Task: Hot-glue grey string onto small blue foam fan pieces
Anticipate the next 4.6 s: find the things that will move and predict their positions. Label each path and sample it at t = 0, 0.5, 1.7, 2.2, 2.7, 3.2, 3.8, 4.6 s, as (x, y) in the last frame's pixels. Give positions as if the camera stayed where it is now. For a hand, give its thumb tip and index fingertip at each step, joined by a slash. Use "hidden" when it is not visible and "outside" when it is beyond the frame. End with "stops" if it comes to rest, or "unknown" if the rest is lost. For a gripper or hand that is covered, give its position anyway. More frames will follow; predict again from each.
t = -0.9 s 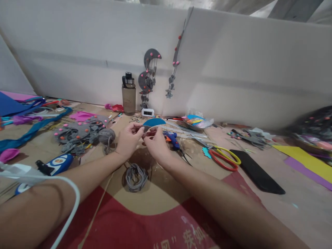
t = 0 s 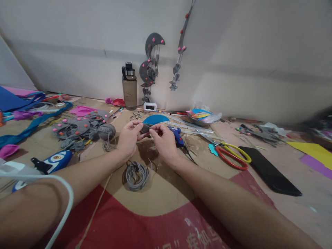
left hand: (144, 123)/(141, 124) (144, 124)/(141, 124) (144, 124)/(144, 124) stops
right hand: (152, 130)/(150, 130) (158, 125)/(156, 128) unknown

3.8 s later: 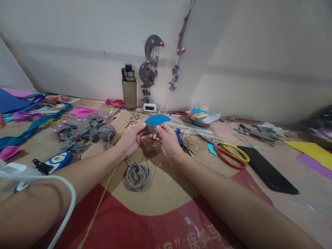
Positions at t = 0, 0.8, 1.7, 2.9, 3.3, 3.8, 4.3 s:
blue foam crescent partly wrapped in grey string: (155, 122) (153, 122) (154, 120) (148, 122) (147, 120) stops
right hand: (156, 125)/(158, 129) (155, 126)/(155, 130) (155, 125)/(154, 129) (153, 129)/(149, 129) stops

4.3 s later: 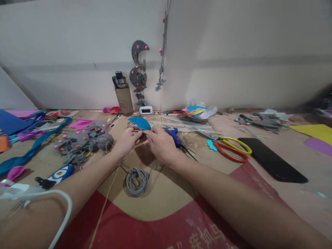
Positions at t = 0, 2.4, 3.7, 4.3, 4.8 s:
blue foam crescent partly wrapped in grey string: (141, 124) (127, 124) (131, 123) (133, 124) (135, 125)
blue hot glue gun: (173, 134) (173, 134) hidden (157, 129) (156, 131)
coil of grey string: (137, 182) hidden (97, 213) stops
left hand: (144, 131)/(142, 131) (130, 125)/(130, 129) (134, 126)/(133, 129) (139, 131)/(135, 131) (140, 131)/(137, 132)

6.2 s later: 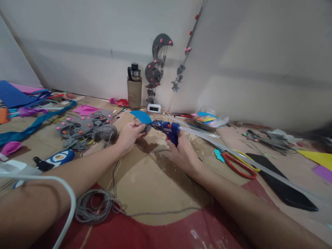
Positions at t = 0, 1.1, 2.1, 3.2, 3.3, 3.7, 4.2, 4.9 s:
blue hot glue gun: (169, 129) (169, 129) (169, 130) (174, 128) (174, 130) (185, 136) stops
right hand: (168, 138)/(168, 129) (168, 139)/(168, 130) (167, 140)/(166, 131) (174, 132)/(183, 130) (175, 131)/(185, 128) (189, 149)/(194, 146) (189, 156)/(192, 157) (150, 130)/(151, 131)

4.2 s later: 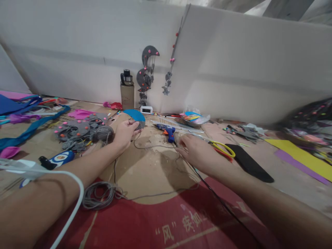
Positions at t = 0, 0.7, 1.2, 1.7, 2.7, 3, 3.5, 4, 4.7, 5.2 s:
blue foam crescent partly wrapped in grey string: (136, 116) (139, 117) (142, 119) stops
right hand: (178, 148)/(180, 149) (144, 129)/(145, 130) (151, 128)/(150, 129) (153, 124)/(152, 126) (154, 124)/(153, 126) (154, 125)/(153, 126) (154, 125)/(152, 126) (151, 124)/(152, 127) stops

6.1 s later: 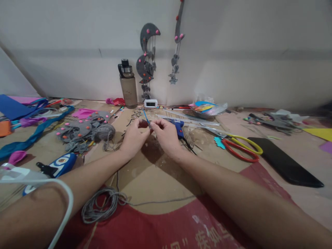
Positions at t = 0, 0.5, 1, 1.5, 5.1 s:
blue foam crescent partly wrapped in grey string: (147, 120) (155, 116) (155, 117) (141, 113) (141, 113)
blue hot glue gun: (177, 127) (177, 127) (177, 127) (169, 121) (180, 113)
left hand: (152, 130)/(148, 125) (148, 123)/(145, 123) (150, 123)/(148, 123) (136, 118)/(136, 119) (137, 117)/(136, 119)
right hand: (153, 123)/(150, 126) (151, 125)/(147, 125) (153, 125)/(151, 127) (169, 118)/(171, 120) (178, 120)/(177, 119)

